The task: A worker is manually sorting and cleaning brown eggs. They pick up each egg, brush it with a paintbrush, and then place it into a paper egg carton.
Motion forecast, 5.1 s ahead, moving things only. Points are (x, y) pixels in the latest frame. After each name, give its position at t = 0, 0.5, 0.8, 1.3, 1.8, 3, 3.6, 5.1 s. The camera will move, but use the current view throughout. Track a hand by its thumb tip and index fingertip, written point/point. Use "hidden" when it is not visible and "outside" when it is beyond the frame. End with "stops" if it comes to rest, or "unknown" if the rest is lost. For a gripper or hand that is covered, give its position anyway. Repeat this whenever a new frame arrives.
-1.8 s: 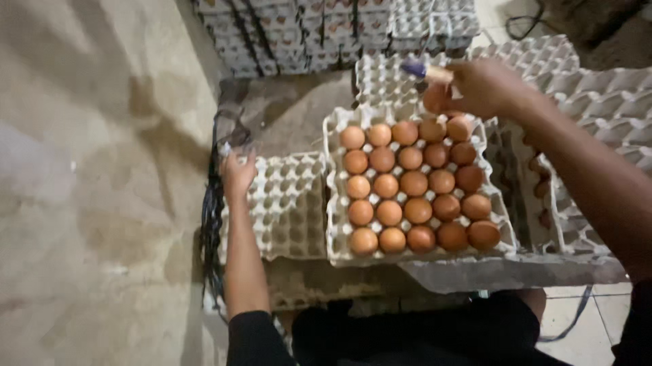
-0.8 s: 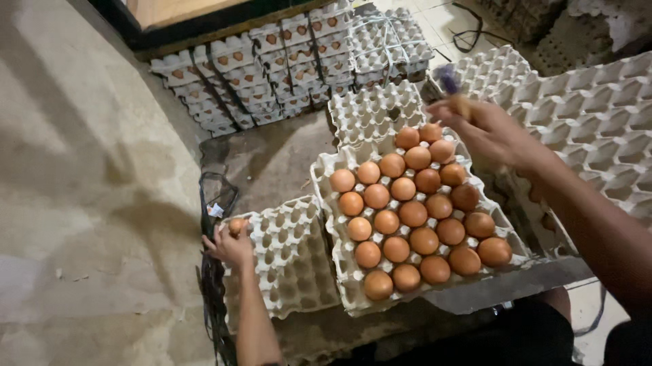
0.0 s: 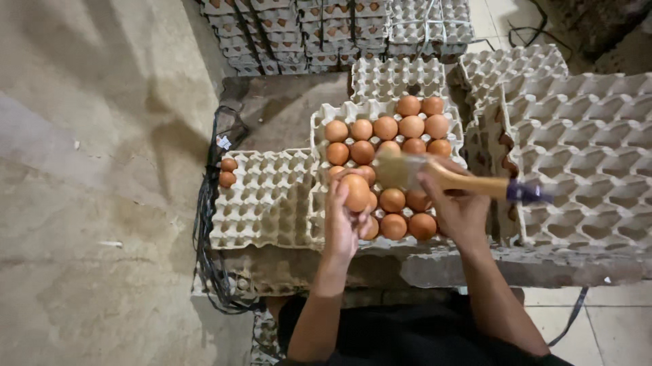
paintbrush with purple-tipped handle: (458, 181) (472, 186) (477, 181) (471, 188) (465, 179) (387, 82) (467, 70) (482, 197)
brown egg: (354, 191) (361, 187) (353, 188) (361, 196) (392, 199) (393, 105) (388, 105) (388, 105)
brown egg: (227, 179) (227, 179) (227, 179) (227, 179) (227, 179) (233, 176) (221, 173) (358, 202)
left hand: (344, 184)/(353, 172) (381, 192)/(360, 170) (339, 189)/(347, 171) (354, 202)/(358, 187) (369, 183)/(383, 168) (244, 176)/(224, 178) (227, 170)/(215, 173) (327, 198)/(358, 181)
right hand: (414, 182)/(436, 160) (437, 186)/(450, 173) (437, 179)/(452, 163) (433, 188)/(447, 178) (416, 184)/(409, 172) (392, 109)/(407, 92) (441, 102)/(461, 119) (450, 192)/(454, 205)

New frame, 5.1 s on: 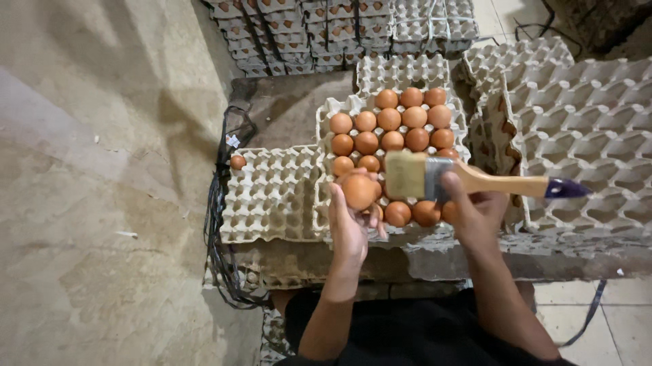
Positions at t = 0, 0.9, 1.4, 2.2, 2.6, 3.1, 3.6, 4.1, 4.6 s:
paintbrush with purple-tipped handle: (477, 181) (342, 160) (358, 74) (366, 90) (401, 67) (461, 182) (493, 183) (487, 201) (409, 270)
brown egg: (358, 191) (359, 121) (359, 91) (368, 104) stops
brown egg: (237, 162) (237, 162) (237, 162) (223, 159) (267, 199) (361, 196) (368, 193) (371, 233) (382, 260)
left hand: (327, 186)/(358, 171) (322, 156)/(320, 132) (251, 127)/(246, 129) (230, 154)/(213, 157) (264, 202)/(269, 189) (366, 201)/(354, 173) (371, 199)/(356, 175) (346, 216)/(372, 197) (379, 250)/(376, 224)
right hand: (446, 177)/(450, 190) (330, 186)/(324, 149) (368, 104)/(369, 84) (365, 113)/(373, 101) (383, 81)/(377, 76) (430, 192)/(439, 176) (465, 185)/(477, 165) (461, 195)/(450, 178) (401, 287)/(372, 244)

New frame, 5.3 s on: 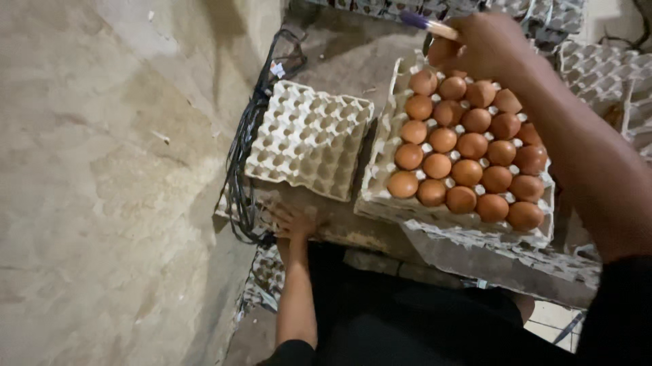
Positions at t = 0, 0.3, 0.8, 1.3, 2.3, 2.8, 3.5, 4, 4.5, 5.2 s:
paintbrush with purple-tipped handle: (438, 29) (418, 25) (405, 19) (268, 95) (249, 102) (261, 60) (511, 116) (520, 142) outside (635, 278)
empty paper egg tray: (310, 139) (310, 139) (310, 139) (308, 133) (306, 123) (287, 81) (509, 128) (500, 137) (497, 142) (497, 142)
left hand: (321, 210)/(277, 206) (311, 198)/(277, 199) (289, 207)/(273, 196) (326, 211)/(285, 197) (302, 199)/(283, 189) (313, 194)/(284, 192) (344, 220)/(288, 205) (340, 225)/(289, 207) (338, 224)/(283, 207) (330, 236)/(323, 213)
right hand: (446, 70)/(446, 58) (426, 72)/(454, 51) (423, 70)/(464, 50) (311, 135)/(283, 118) (310, 140)/(268, 125) (302, 89)/(247, 65) (518, 127)/(450, 103) (506, 144)/(467, 131) outside (490, 281)/(497, 269)

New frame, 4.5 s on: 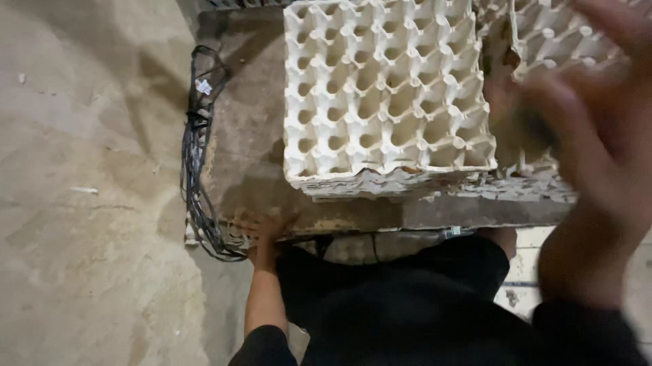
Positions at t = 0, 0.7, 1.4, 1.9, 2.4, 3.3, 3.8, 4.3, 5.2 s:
paintbrush with purple-tipped handle: (530, 122) (475, 199) (488, 197) (493, 181) (470, 204) stops
empty paper egg tray: (385, 86) (385, 86) (385, 86) (385, 86) (383, 89) (371, 88) (282, 68) (223, 74) (164, 89)
stack of filled egg trays: (385, 183) (385, 183) (385, 183) (385, 183) (382, 118) (378, 112) (283, 98) (240, 96) (228, 129)
empty paper egg tray: (570, 36) (570, 36) (570, 36) (570, 36) (570, 36) (570, 36) (570, 36) (570, 36) (621, 122)
left hand: (300, 218)/(243, 219) (297, 232)/(284, 212) (313, 208)/(262, 213) (285, 185)/(260, 192) (322, 165)/(326, 165) (297, 181)/(302, 172) (197, 109)/(200, 119) (215, 187)/(206, 185) (354, 207)/(340, 193)
right hand: (541, 97)/(556, 61) (455, 226)/(461, 212) (481, 211)/(483, 226) (476, 196)/(468, 194) (446, 156)/(433, 152) (440, 166)/(435, 161) (367, 166)/(361, 159) (317, 145)/(321, 134) (589, 88)/(594, 88)

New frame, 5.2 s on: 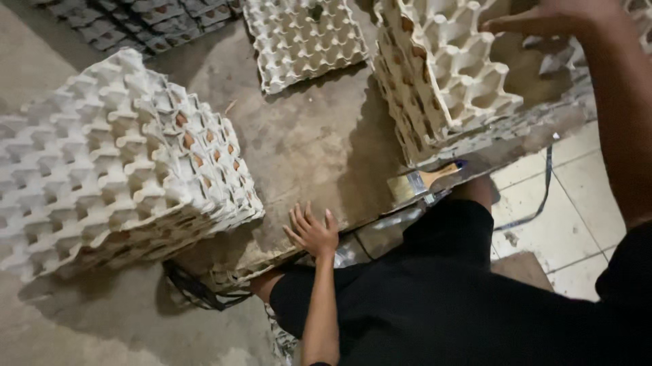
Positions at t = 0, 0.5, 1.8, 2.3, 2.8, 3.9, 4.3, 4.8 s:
paintbrush with purple-tipped handle: (426, 179) (426, 179) (426, 179) (435, 174) (446, 179) (396, 209) (379, 186) (354, 207)
empty paper egg tray: (530, 56) hidden (325, 144) (317, 146) stops
brown egg: hidden hidden (450, 102) (450, 102) (440, 104) (294, 236) (292, 239) (305, 231)
left hand: (328, 214)/(309, 206) (328, 216)/(308, 208) (330, 225)/(309, 225) (380, 192)/(368, 178) (447, 127)/(439, 97) (304, 229)/(287, 231) (305, 232)/(284, 229) (297, 233)/(303, 221)

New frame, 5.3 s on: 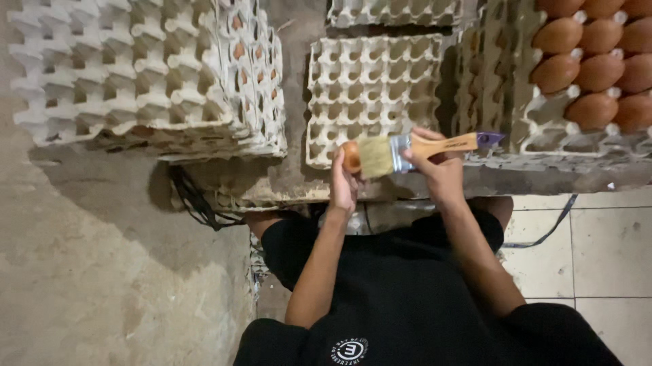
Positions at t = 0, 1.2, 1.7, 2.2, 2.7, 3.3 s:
paintbrush with purple-tipped handle: (426, 148) (447, 129) (441, 148) (418, 141) (438, 150) (605, 81)
brown egg: (350, 157) (354, 155) (409, 162) (417, 154) stops
left hand: (340, 152)/(345, 148) (354, 155)/(354, 142) (423, 182)/(405, 146) (296, 223)/(294, 211) (313, 190)/(319, 197) (320, 191)/(320, 180)
right hand: (404, 156)/(416, 133) (418, 137)/(420, 131) (407, 174)/(416, 160) (413, 170)/(426, 154) (434, 169)/(439, 164) (569, 120)/(606, 117)

